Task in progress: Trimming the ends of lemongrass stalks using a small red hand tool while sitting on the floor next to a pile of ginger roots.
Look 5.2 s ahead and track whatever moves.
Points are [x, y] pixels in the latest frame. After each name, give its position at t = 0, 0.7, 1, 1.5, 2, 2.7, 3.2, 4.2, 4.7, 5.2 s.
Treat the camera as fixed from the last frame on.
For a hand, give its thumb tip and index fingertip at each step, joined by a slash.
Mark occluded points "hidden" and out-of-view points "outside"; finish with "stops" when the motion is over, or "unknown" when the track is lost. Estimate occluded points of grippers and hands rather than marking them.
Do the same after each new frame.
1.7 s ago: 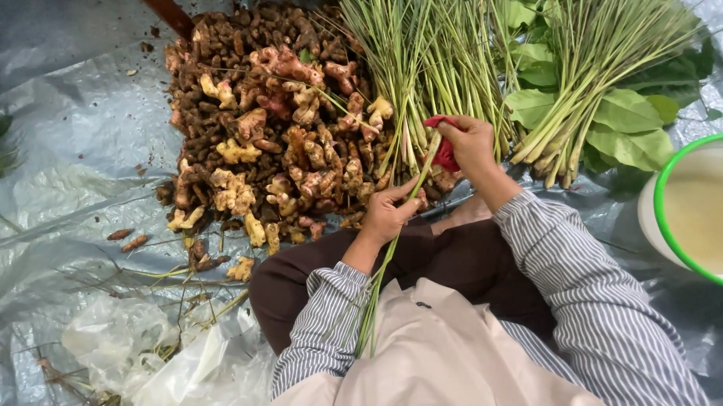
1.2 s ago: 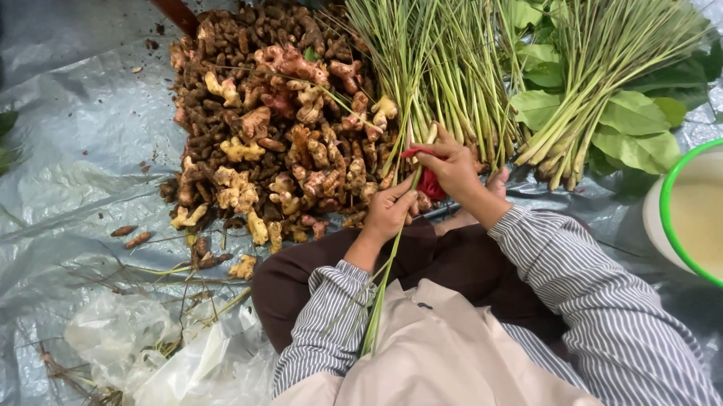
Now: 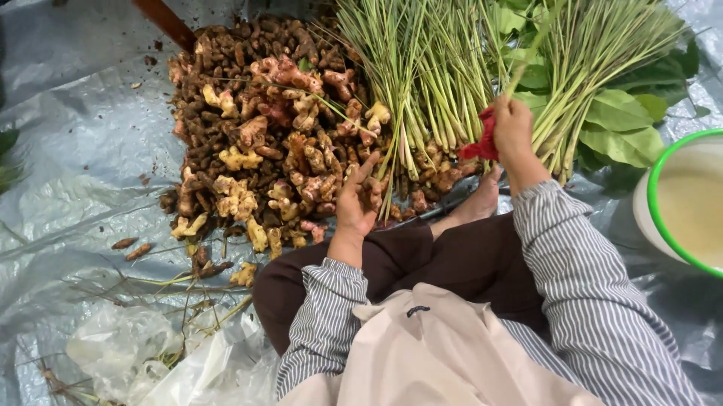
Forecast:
red cloth: [482, 140] [512, 150] [526, 153] [429, 177] [411, 170] [420, 159] [410, 164] [418, 162] [429, 148] [412, 170]
lemongrass stalk: [523, 65] [564, 75] hidden hidden hidden hidden hidden hidden hidden hidden
lemongrass stalk: [399, 130] [399, 130] [399, 130] [399, 130] [392, 118] [419, 120] [423, 116] [428, 119] [428, 122] [410, 122]
left hand: [353, 167]/[372, 154] [374, 177]/[380, 161] [378, 181]/[384, 165] [383, 176]/[399, 179] [393, 181]/[388, 172] [400, 186]/[408, 181] [387, 178]/[401, 195] [396, 181]/[399, 184] [402, 185]/[415, 203] [396, 182]/[409, 198]
right hand: [498, 97]/[484, 111] [507, 122]/[510, 120] [478, 137]/[488, 132] [412, 155]/[417, 152] [401, 147]/[395, 137] [409, 140]/[404, 133] [399, 148]/[394, 138] [412, 140]/[412, 131] [424, 124]/[424, 118] [403, 153]/[401, 144]

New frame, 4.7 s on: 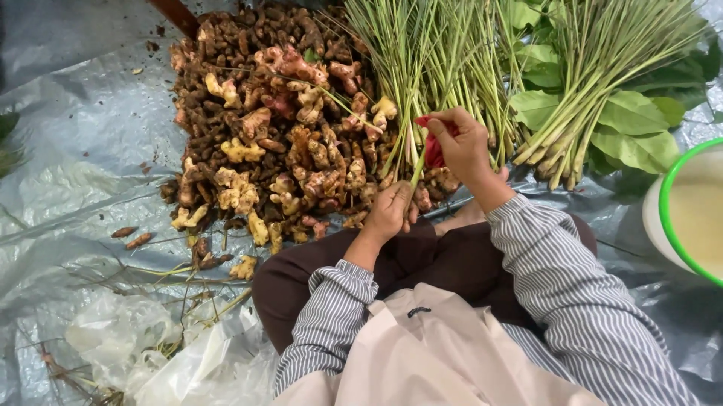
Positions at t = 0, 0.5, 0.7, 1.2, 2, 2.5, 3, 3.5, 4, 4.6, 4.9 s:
red cloth: [435, 144] [417, 167] [428, 154] [422, 153] [403, 171] [404, 171] [411, 167] [399, 171] [406, 167] [397, 178] [404, 168]
lemongrass stalk: [435, 118] [417, 117] [428, 118] [310, 202] [338, 235] [329, 233] [330, 228] [328, 228] [328, 222] [308, 216] [316, 228]
left hand: [406, 182]/[419, 200] [401, 179]/[413, 195] [424, 192]/[430, 192] [385, 165]/[381, 165] [395, 175]/[391, 172] [391, 176]/[387, 175] [394, 178]/[388, 177] [392, 177]/[386, 177] [384, 174]/[380, 168] [361, 170]/[367, 172] [371, 171]/[379, 173]
right hand: [431, 120]/[431, 115] [409, 149]/[407, 140] [426, 128]/[423, 124] [430, 128]/[419, 124] [396, 155]/[398, 125] [389, 163]/[400, 125] [415, 136]/[407, 138] [398, 154]/[398, 127] [392, 156]/[395, 133] [390, 163]/[384, 152] [411, 137]/[404, 143]

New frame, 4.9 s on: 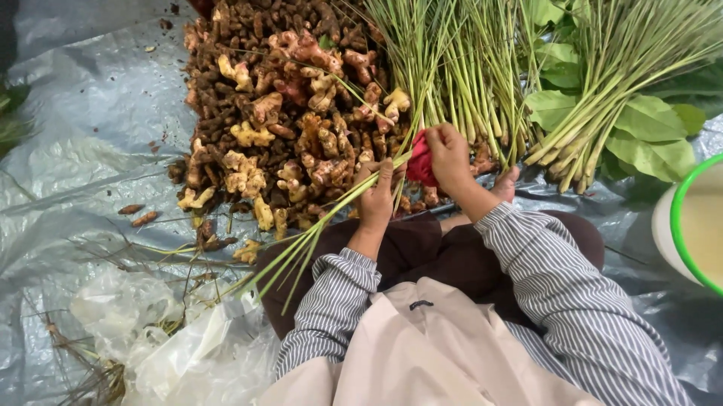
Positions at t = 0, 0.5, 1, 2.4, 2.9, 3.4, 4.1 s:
red cloth: [419, 161] [409, 175] [404, 178] [415, 175] [410, 185] [568, 152] [489, 143]
lemongrass stalk: [328, 217] [322, 219] [294, 185] [415, 100] [405, 105] [591, 101] hidden
left hand: [386, 163]/[394, 166] [386, 168]/[389, 169] [380, 170]/[378, 165] [398, 180]/[409, 206] [391, 171]/[408, 200] [404, 172]/[406, 200] [400, 175]/[405, 184]
right hand: [429, 130]/[421, 136] [402, 154]/[402, 150] [394, 163]/[393, 159] [407, 152]/[414, 164] [399, 178]/[408, 174] [578, 125]/[582, 127] [463, 138]/[475, 135]

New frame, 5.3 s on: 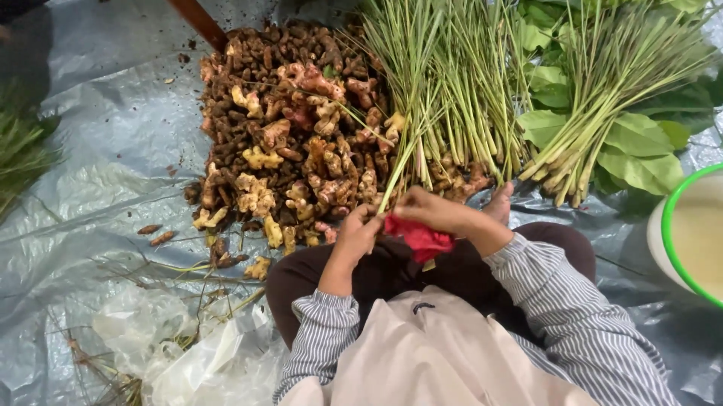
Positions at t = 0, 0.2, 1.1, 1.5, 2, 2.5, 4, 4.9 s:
red cloth: [419, 236] [431, 187] [384, 209] [434, 178] [429, 182] [404, 218] [432, 182] [401, 222]
lemongrass stalk: [409, 147] [402, 159] [413, 125] [448, 133] [441, 139] [423, 134] [445, 135] [417, 130]
left hand: [383, 217]/[383, 216] [375, 229]/[374, 231] [383, 208]/[393, 207] [409, 220]/[406, 218] [418, 235]/[410, 225] [383, 207]/[397, 224] [388, 214]/[407, 233] [377, 210]/[397, 231]
right hand: [391, 216]/[399, 212] [437, 158]/[435, 164] [386, 211]/[380, 202] [426, 154]/[425, 146] [420, 162]/[419, 154] [391, 202]/[391, 192] [419, 160]/[420, 151] [391, 204]/[389, 197]

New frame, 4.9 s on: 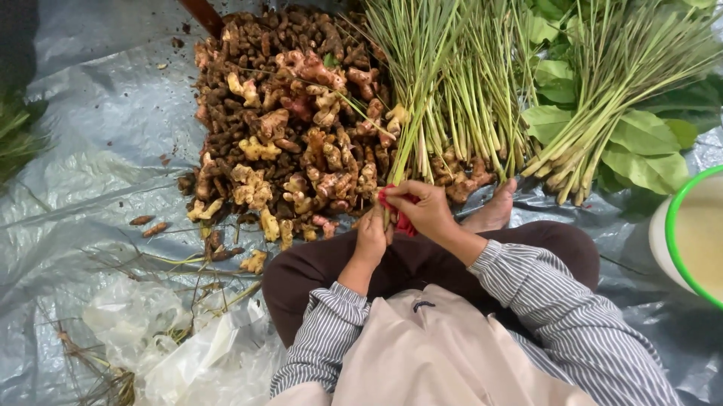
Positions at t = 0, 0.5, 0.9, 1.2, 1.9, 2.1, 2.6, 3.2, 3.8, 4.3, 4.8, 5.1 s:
red cloth: [399, 215] [482, 138] [432, 178] [407, 216] [398, 197] [411, 177] [413, 178] [422, 175] [410, 189] [409, 188] [414, 189] [406, 194]
lemongrass stalk: [416, 122] [471, 145] [439, 127] [408, 122] [309, 253] [317, 247] [324, 252] [339, 264] [299, 242] [331, 266] stops
left hand: [374, 203]/[395, 224] [408, 214]/[413, 244] [397, 203]/[407, 231] [384, 202]/[396, 212] [374, 195]/[389, 192] [372, 197]/[386, 199] [383, 200]/[392, 195] [398, 206]/[409, 210] [379, 196]/[382, 198] [389, 202]/[398, 207] [388, 204]/[397, 212] [385, 201]/[393, 212]
right hand: [388, 197]/[387, 190] [490, 108]/[496, 104] [418, 163]/[424, 154] [395, 204]/[394, 196] [397, 176]/[391, 158] [413, 154]/[406, 151] [408, 162]/[412, 148] [420, 153]/[422, 153] [412, 161]/[412, 171] [414, 164]/[410, 167] [415, 163]/[413, 170] [397, 179]/[405, 170]

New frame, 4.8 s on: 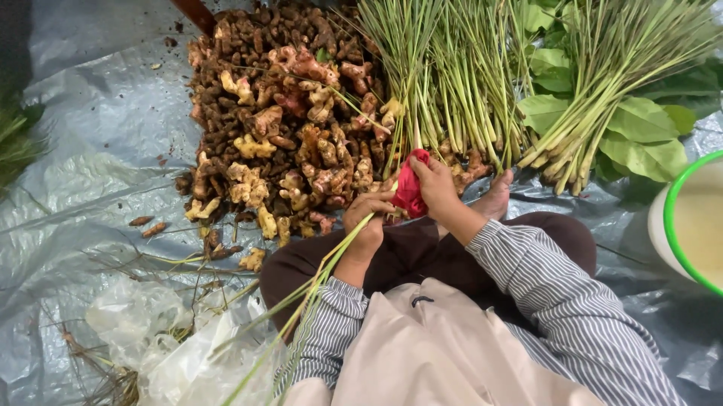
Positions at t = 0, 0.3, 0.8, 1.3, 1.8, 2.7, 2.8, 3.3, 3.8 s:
red cloth: [411, 185] [403, 190] [395, 211] [406, 198] [410, 212] [405, 219] [400, 227] [421, 186] [404, 204]
lemongrass stalk: [328, 264] [325, 259] [231, 175] [413, 120] [402, 129] [424, 119] [412, 121] [431, 117] [423, 106]
left hand: [385, 200]/[394, 208] [382, 198]/[390, 208] [351, 192]/[368, 191] [394, 198]/[401, 228] [383, 196]/[394, 222] [366, 196]/[390, 213] [363, 196]/[389, 211] [381, 195]/[398, 226] [389, 200]/[400, 219]
right hand: [412, 158]/[410, 165] [394, 175]/[402, 166] [382, 200]/[385, 202] [394, 164]/[405, 182] [389, 200]/[403, 198] [382, 211]/[391, 206] [381, 213]/[389, 206] [406, 156]/[412, 163] [390, 184]/[400, 191]

